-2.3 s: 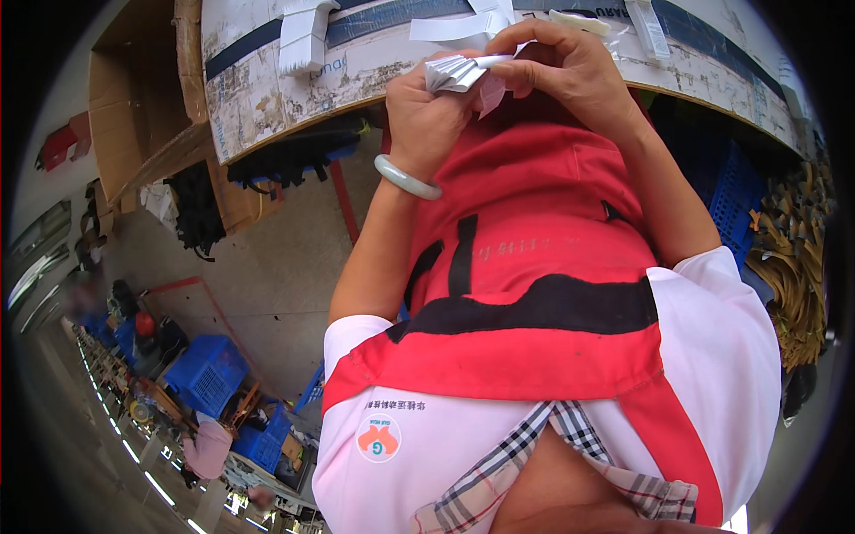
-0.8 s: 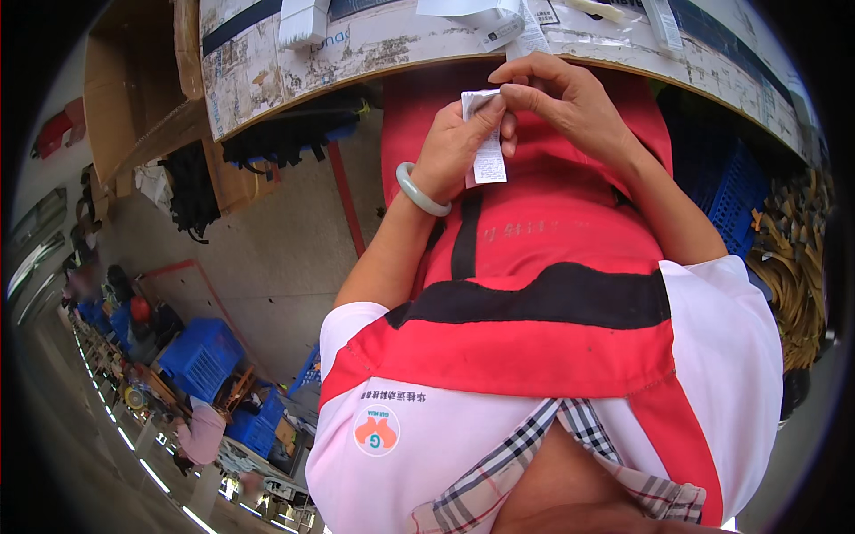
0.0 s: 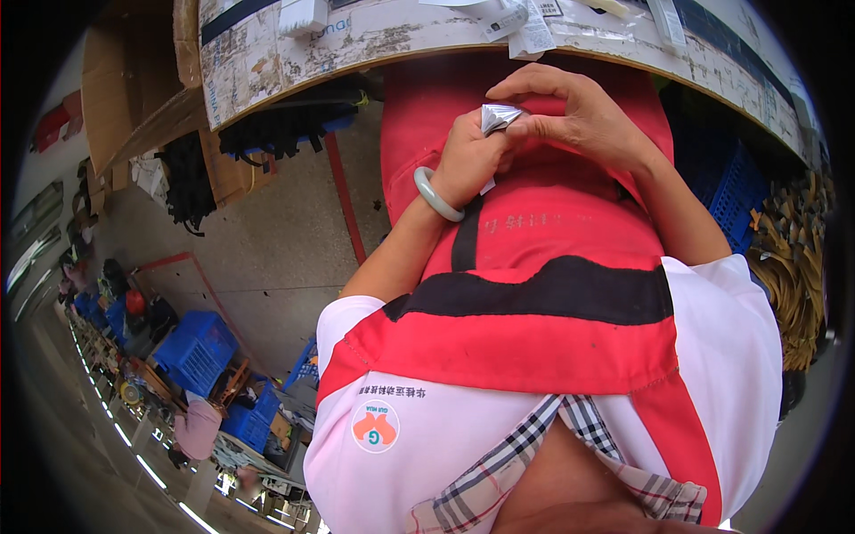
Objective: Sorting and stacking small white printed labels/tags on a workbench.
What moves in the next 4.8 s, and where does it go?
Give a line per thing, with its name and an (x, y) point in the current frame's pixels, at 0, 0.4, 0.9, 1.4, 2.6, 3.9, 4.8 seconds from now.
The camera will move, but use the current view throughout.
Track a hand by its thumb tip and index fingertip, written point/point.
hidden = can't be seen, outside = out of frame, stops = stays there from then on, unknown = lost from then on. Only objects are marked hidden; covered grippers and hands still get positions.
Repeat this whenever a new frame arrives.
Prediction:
bundle of folded white labels: (498, 119) (507, 128) (509, 130) (507, 128) (503, 123) (447, 28) (438, 65)
white printed label: outside outside outside outside outside (490, 5) (489, 64)
left hand: (521, 127)/(528, 132) (526, 140)/(537, 140) (524, 142)/(533, 144) (525, 143)/(529, 143) (530, 127)/(540, 149) (483, 27)/(473, 9) (475, 61)/(469, 48)
right hand: (516, 127)/(500, 97) (534, 124)/(529, 114) (539, 130)/(529, 119) (534, 127)/(529, 115) (518, 118)/(521, 115) (489, 19)/outside (495, 47)/(493, 44)

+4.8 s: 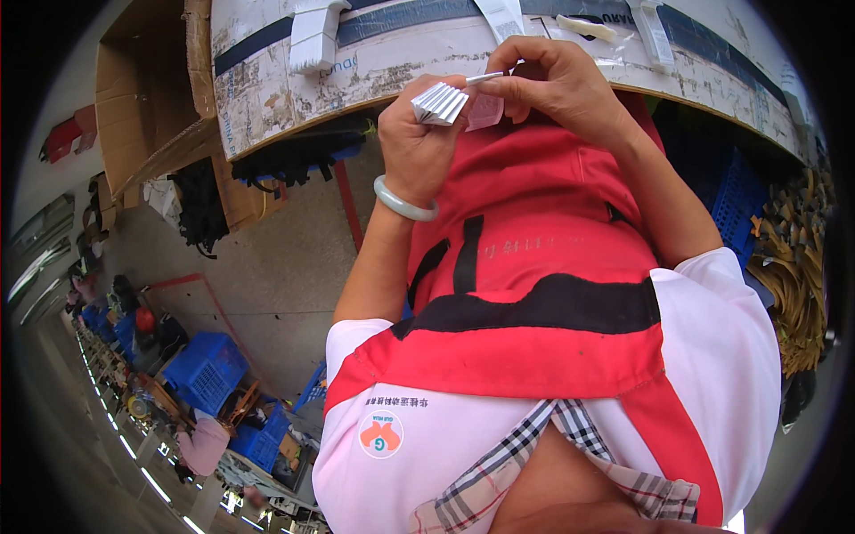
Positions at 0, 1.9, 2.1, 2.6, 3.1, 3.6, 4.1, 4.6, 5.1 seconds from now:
bundle of folded white labels: (438, 104) (469, 123) (484, 133) (439, 0) (463, 6) (469, 74) (458, 93) (463, 70) (457, 79)
white printed label: hidden hidden hidden hidden hidden hidden (507, 27) (503, 66) (501, 83)
left hand: (471, 99)/(466, 87) (493, 121)/(503, 126) (509, 136)/(512, 156) (446, 9)/(450, 10) (468, 17)/(470, 17) (473, 81)/(490, 70) (474, 99)/(491, 87) (486, 68)/(487, 51) (492, 76)/(489, 64)
right hand: (489, 86)/(488, 82) (485, 150)/(468, 104) (494, 129)/(492, 123) (534, 5)/outside (545, 19)/(536, 9) (577, 31)/(574, 13) (518, 22)/(511, 7) (515, 52)/(507, 39) (513, 69)/(508, 68)

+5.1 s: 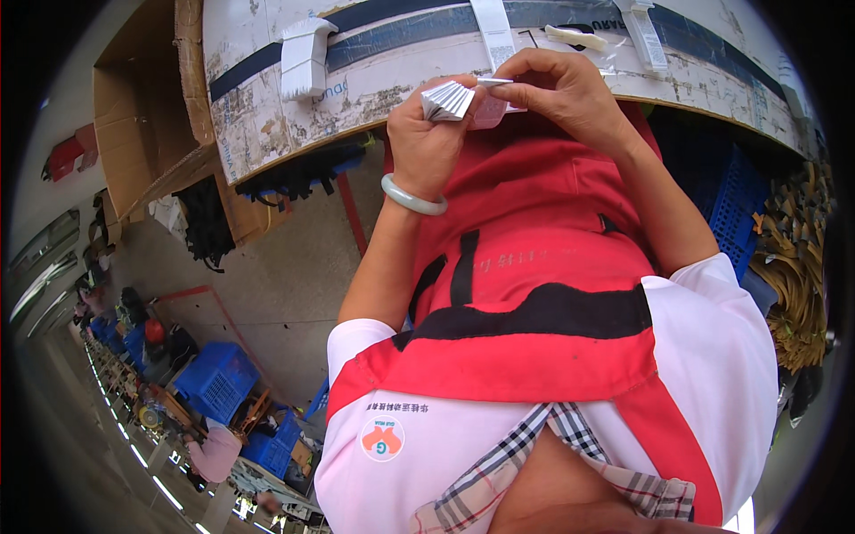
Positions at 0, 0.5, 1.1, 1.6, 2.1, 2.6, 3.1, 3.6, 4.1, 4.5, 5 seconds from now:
bundle of folded white labels: (446, 101) (440, 101) (444, 95) (442, 98) (447, 101) (463, 110) (465, 131) (481, 139) (455, 103) (447, 92) (441, 103)
white printed label: (490, 104) (501, 156) hidden hidden hidden hidden hidden hidden hidden hidden hidden
white printed label: hidden hidden (503, 51) (480, 107) (483, 112) (473, 154) hidden hidden hidden hidden hidden
white printed label: hidden hidden hidden hidden hidden hidden hidden hidden (503, 53) (481, 117) (482, 120)
left hand: (481, 97)/(477, 84) (472, 96)/(484, 106) (473, 92)/(482, 95) (474, 96)/(469, 79) (473, 99)/(472, 87) (479, 99)/(502, 112) (493, 129)/(496, 141) (508, 144)/(518, 159) (487, 103)/(496, 107) (477, 93)/(471, 78) (473, 99)/(471, 85)
right hand: (501, 91)/(496, 88) (503, 123)/(501, 125) (500, 40)/(492, 29) (499, 83)/(492, 74) (498, 91)/(494, 87) (490, 94)/(481, 95) (487, 158)/(468, 111) (491, 125)/(490, 127) (505, 41)/(502, 32) (498, 81)/(492, 65) (497, 94)/(489, 85)

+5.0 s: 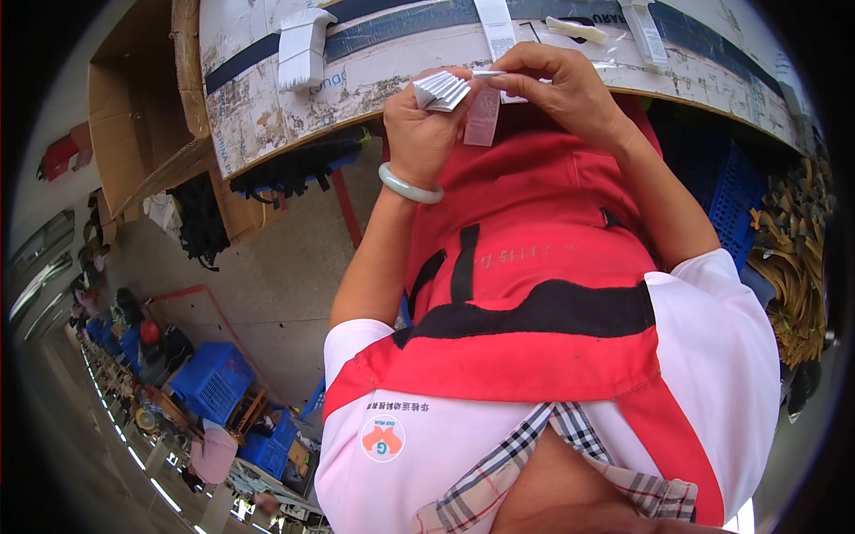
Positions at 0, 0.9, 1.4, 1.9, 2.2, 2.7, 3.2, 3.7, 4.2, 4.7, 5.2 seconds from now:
bundle of folded white labels: (441, 92) (462, 98) (456, 87) (448, 84) (442, 90) (451, 97) (458, 97) (443, 91) (444, 91) (448, 95) (446, 99)
white printed label: (482, 109) (473, 144) hidden hidden hidden hidden hidden hidden hidden hidden hidden
white printed label: hidden hidden (511, 44) (484, 94) (483, 103) (493, 119) (474, 137) hidden hidden hidden hidden
white printed label: hidden hidden hidden hidden hidden hidden (504, 46) (475, 95) (484, 103) (487, 111) (499, 153)
left hand: (474, 88)/(472, 74) (480, 91)/(500, 100) (486, 87)/(495, 90) (478, 80)/(473, 67) (475, 85)/(471, 73) (480, 91)/(480, 84) (475, 87)/(498, 97) (462, 83)/(460, 63) (467, 96)/(470, 78) (472, 101)/(473, 81) (472, 94)/(485, 96)
right hand: (498, 83)/(490, 74) (561, 26)/(564, 20) (501, 29)/(500, 18) (505, 68)/(496, 58) (501, 75)/(496, 69) (498, 88)/(496, 82) (501, 39)/(497, 30) (499, 72)/(489, 59) (500, 79)/(494, 75) (500, 86)/(496, 78) (506, 109)/(505, 113)

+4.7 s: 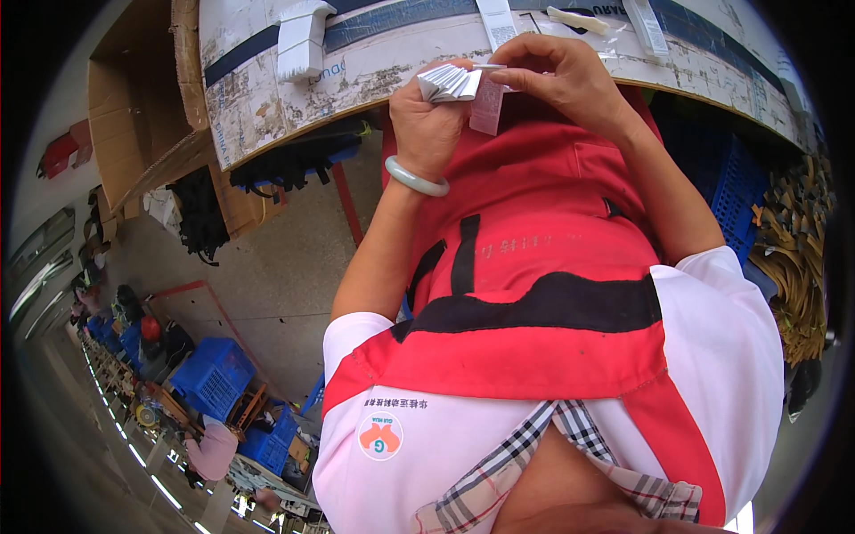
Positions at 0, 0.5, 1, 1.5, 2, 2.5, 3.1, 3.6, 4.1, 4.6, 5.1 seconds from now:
bundle of folded white labels: (448, 84) (446, 88) (474, 133) (481, 142) (486, 148) (490, 147) (496, 148) (490, 147) (494, 151) (485, 137) (478, 132)
white printed label: (488, 100) (499, 142) (485, 177) hidden hidden hidden hidden hidden hidden hidden hidden
left hand: (472, 90)/(473, 70) (472, 83)/(485, 86) (496, 132)/(505, 138) (504, 144)/(510, 145) (508, 156)/(507, 156) (513, 157)/(509, 159) (520, 149)/(522, 165) (512, 150)/(516, 165) (522, 156)/(527, 170) (510, 141)/(521, 156) (504, 134)/(514, 146)
right hand: (500, 75)/(496, 68) (506, 97)/(506, 101) (500, 120)/(492, 110) (499, 166)/(475, 118) (510, 149)/(506, 140) (508, 143)/(508, 134) (509, 140)/(503, 119) (505, 150)/(486, 122) (508, 157)/(497, 140) (571, 22)/(571, 12) (573, 17)/(571, 12)

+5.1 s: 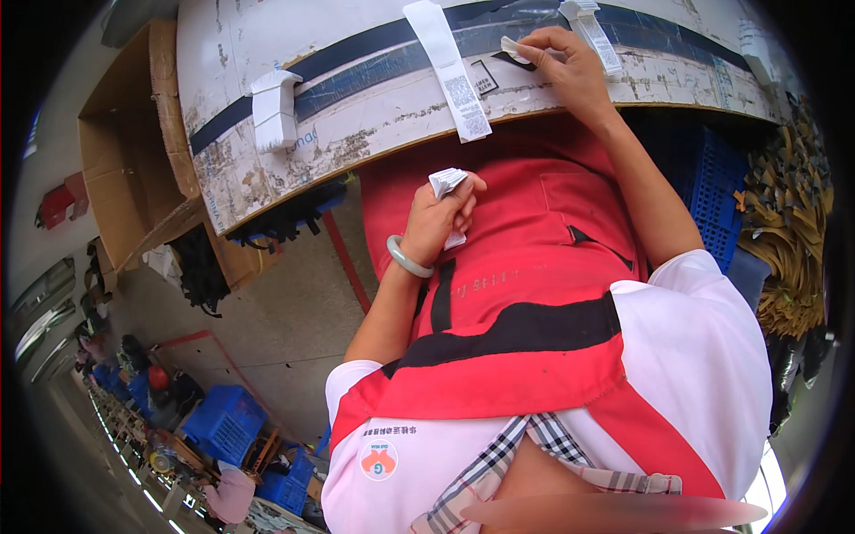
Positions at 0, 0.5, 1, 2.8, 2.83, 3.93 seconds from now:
bundle of folded white labels: (446, 182) (447, 184) (451, 185) (401, 132) (400, 131) (404, 142)
white printed label: hidden hidden hidden (439, 141) (441, 148) (461, 175)
left hand: (470, 181)/(482, 190) (471, 184)/(482, 191) (474, 185)/(485, 192) (433, 127)/(430, 110) (431, 127)/(427, 111) (431, 132)/(448, 136)
right hand: (524, 50)/(523, 44) (532, 47)/(535, 49) (517, 42)/(519, 39) (451, 116)/(442, 103) (451, 114)/(443, 101) (458, 144)/(458, 146)

